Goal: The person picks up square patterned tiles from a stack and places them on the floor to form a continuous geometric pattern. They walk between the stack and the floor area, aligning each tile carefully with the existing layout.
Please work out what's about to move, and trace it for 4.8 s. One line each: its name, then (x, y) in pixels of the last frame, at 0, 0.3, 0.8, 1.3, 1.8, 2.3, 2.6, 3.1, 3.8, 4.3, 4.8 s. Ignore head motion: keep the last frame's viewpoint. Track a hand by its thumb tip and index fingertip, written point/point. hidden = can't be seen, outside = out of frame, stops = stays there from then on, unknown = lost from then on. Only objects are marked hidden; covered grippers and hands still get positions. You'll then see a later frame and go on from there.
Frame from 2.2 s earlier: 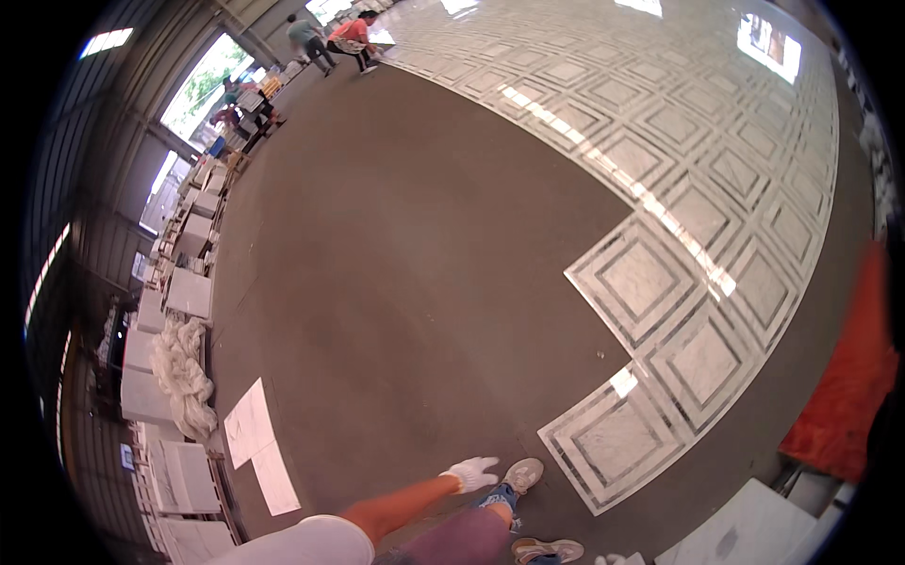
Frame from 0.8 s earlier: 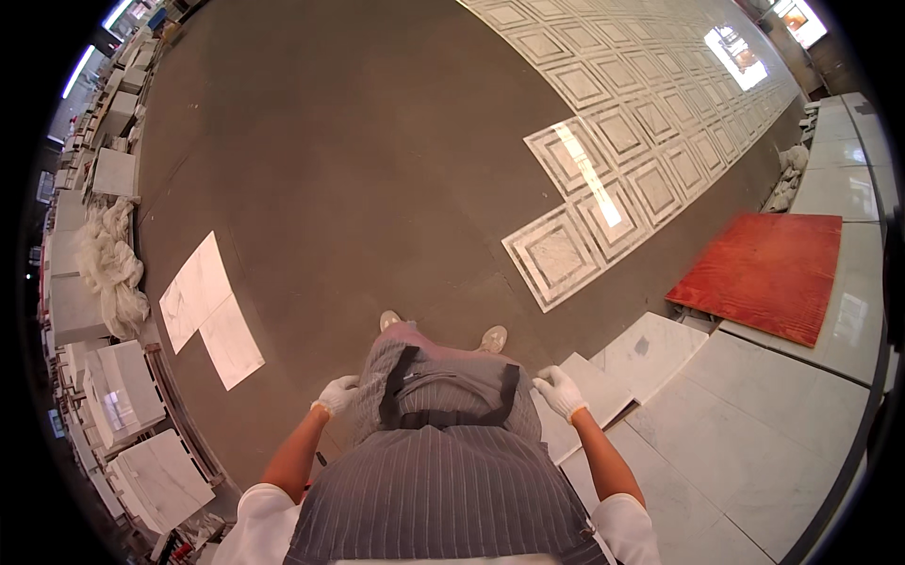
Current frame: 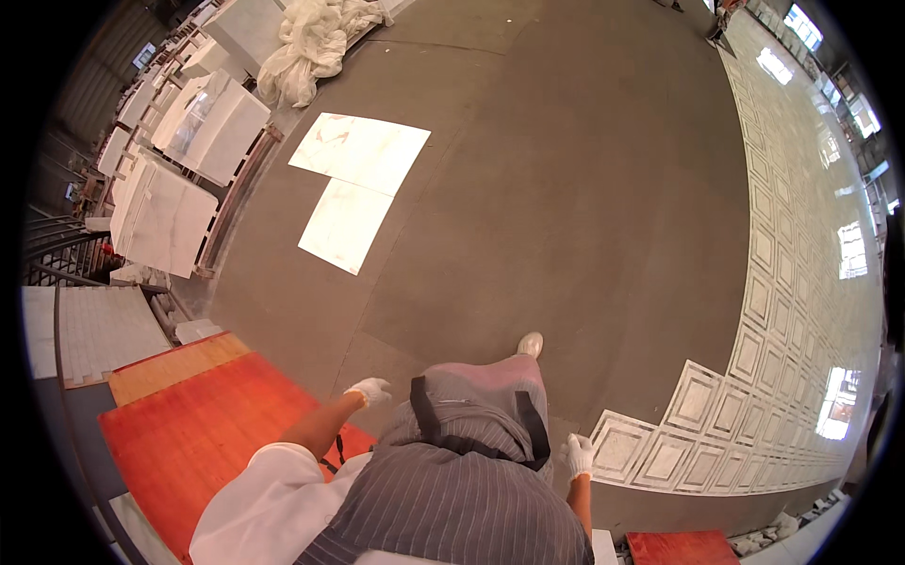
left hand: (389, 397)/(390, 387) (432, 352)/(432, 346) (493, 225)/(485, 222) (486, 167)/(485, 169) (568, 127)/(569, 130) (551, 133)/(550, 136) (554, 157)/(551, 160) (544, 154)/(547, 157) (546, 166)/(551, 165) (577, 189)/(582, 186) (526, 172)/(526, 171)
right hand: (571, 434)/(568, 436) (564, 405)/(563, 410) (648, 246)/(644, 248) (622, 250)/(617, 259) (592, 260)/(589, 272) (621, 271)/(614, 275) (615, 271)/(607, 277) (615, 274)/(604, 277) (652, 401)/(648, 411) (760, 445)/(773, 448) (604, 327)/(612, 329)

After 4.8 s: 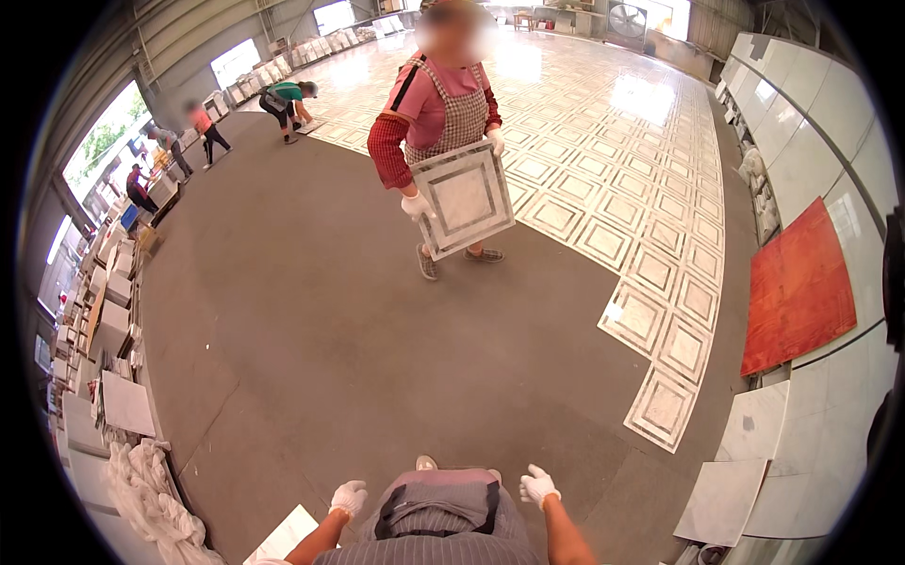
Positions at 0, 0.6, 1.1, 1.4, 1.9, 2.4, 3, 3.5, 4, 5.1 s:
left hand: (364, 492)/(362, 485) (331, 466)/(333, 463) (299, 388)/(301, 387) (337, 374)/(338, 370) (407, 317)/(409, 313) (402, 309)/(401, 308) (412, 310)/(414, 308) (385, 333)/(384, 334) (315, 316)/(316, 319) (253, 294)/(255, 299)
right hand: (522, 480)/(530, 466) (442, 436)/(454, 424) (454, 423)/(467, 418) (475, 427)/(485, 425) (525, 370)/(531, 367) (543, 380)/(540, 380) (536, 387)/(539, 383) (530, 374)/(536, 372) (439, 316)/(454, 326) (275, 190)/(279, 194)

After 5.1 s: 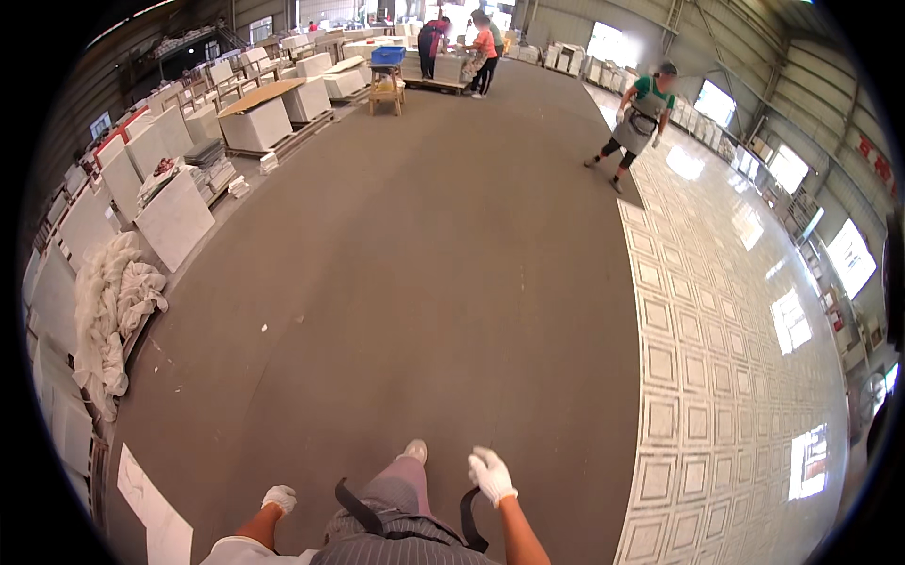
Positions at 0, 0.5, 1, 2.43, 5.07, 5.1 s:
left hand: (291, 502)/(291, 497) (443, 299)/(443, 301) (379, 265)/(379, 268) (426, 116)/(425, 120) (458, 51)/(457, 52) (458, 51)/(457, 52)
right hand: (471, 460)/(475, 453) (539, 453)/(540, 456) (521, 197)/(520, 198) (493, 134)/(494, 137) (474, 83)/(474, 84) (474, 82)/(474, 83)

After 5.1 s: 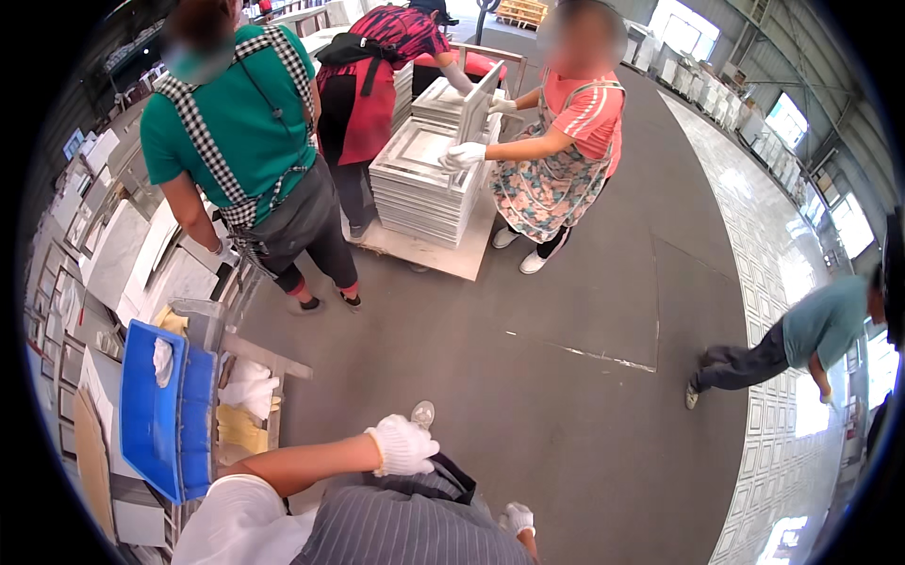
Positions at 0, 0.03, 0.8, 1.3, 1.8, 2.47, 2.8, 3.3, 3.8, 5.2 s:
square marble tile with grey borders: (423, 153) (423, 153) (423, 153) (423, 153) (423, 153) (432, 155) (430, 148) (437, 153) (450, 170) (442, 182)
left hand: (428, 469)/(422, 451) (431, 461)/(425, 443) (448, 322)/(445, 314) (443, 208)/(434, 209) (385, 189)/(369, 179) (376, 187)/(357, 193) (386, 169)/(379, 177) (398, 176)/(399, 184) (397, 203)/(397, 213) (424, 226)/(430, 238)
right hand: (506, 509)/(506, 509) (505, 500)/(505, 499) (514, 377)/(515, 378) (508, 239)/(506, 244) (471, 207)/(476, 215) (465, 199)/(472, 208) (467, 185)/(472, 192) (483, 180)/(488, 189) (490, 195)/(491, 201) (490, 210)/(480, 218)

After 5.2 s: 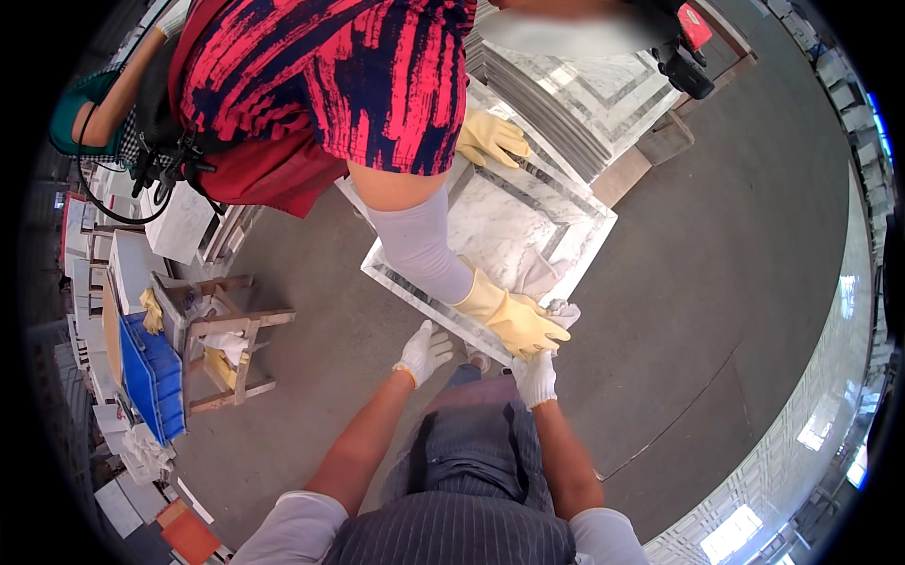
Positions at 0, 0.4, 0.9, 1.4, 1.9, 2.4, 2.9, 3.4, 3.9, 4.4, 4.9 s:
square marble tile with grey borders: (495, 243) (490, 247) (462, 203) stops
square marble tile with grey borders: (591, 73) (591, 73) (591, 73) (591, 73) (591, 73) (588, 69) (595, 66) (632, 39) (683, 16) (645, 8) outside
thin white separator sheet: hidden hidden hidden hidden hidden hidden hidden hidden hidden (581, 56) (657, 86)
left hand: (427, 320)/(436, 326) (428, 311)/(450, 319) (408, 371)/(409, 376) (599, 315)/(592, 322) (597, 176)/(569, 185) (579, 158)/(558, 176) (581, 133)/(561, 170) (615, 114)/(602, 130) (652, 43)/(633, 57) (677, 10)/outside outside
right hand: (550, 342)/(529, 333) (539, 369)/(529, 368) (578, 343)/(574, 337) (720, 272)/(714, 271) (683, 120)/(689, 107) (665, 100)/(669, 94) (669, 102)/(671, 101) (692, 61)/(682, 65) (712, 4)/(688, 4) outside (760, 7)/(746, 4)

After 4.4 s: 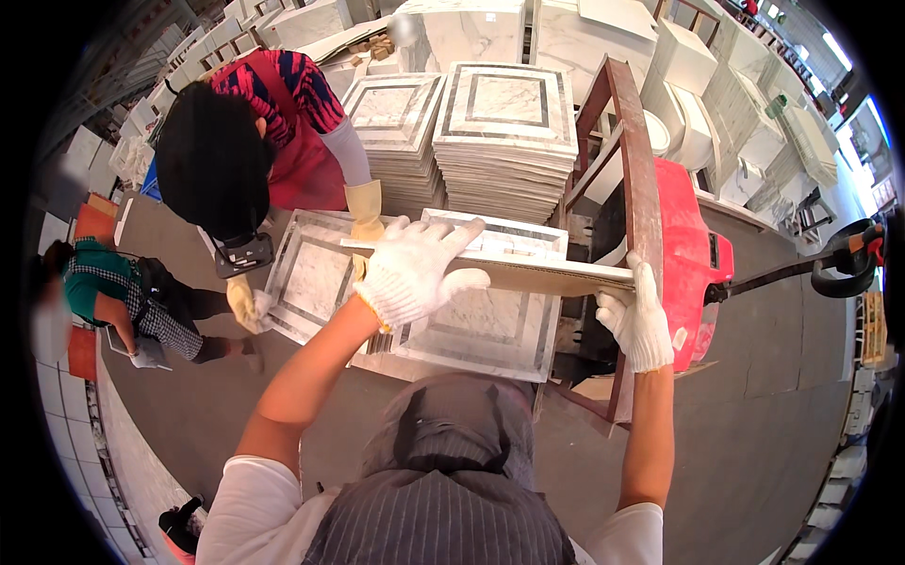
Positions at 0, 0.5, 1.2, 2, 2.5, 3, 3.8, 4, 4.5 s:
square marble tile with grey borders: (488, 260) (522, 231) (507, 231) (522, 243) (531, 274) (488, 305) (473, 367) (412, 405) (231, 445)
thin white separator sheet: (537, 280) (516, 357) (704, 378) (773, 114) (686, 113) (686, 113) (686, 113) (686, 113) hidden
left hand: (482, 281)/(474, 223) (463, 207)/(451, 187) (460, 212)/(445, 194) (457, 226)/(437, 214) (446, 267)/(447, 244) (326, 269)/(353, 270) (395, 347)/(393, 339) (348, 397)/(357, 379) (210, 480)/(215, 473)
right hand: (644, 264)/(627, 258) (706, 380)/(684, 358) (870, 407)/(865, 400) (834, 205)/(832, 196) (659, 289)/(643, 283) (629, 306)/(607, 302) (563, 376)/(552, 379) (505, 408)/(505, 408) (268, 442)/(285, 428)

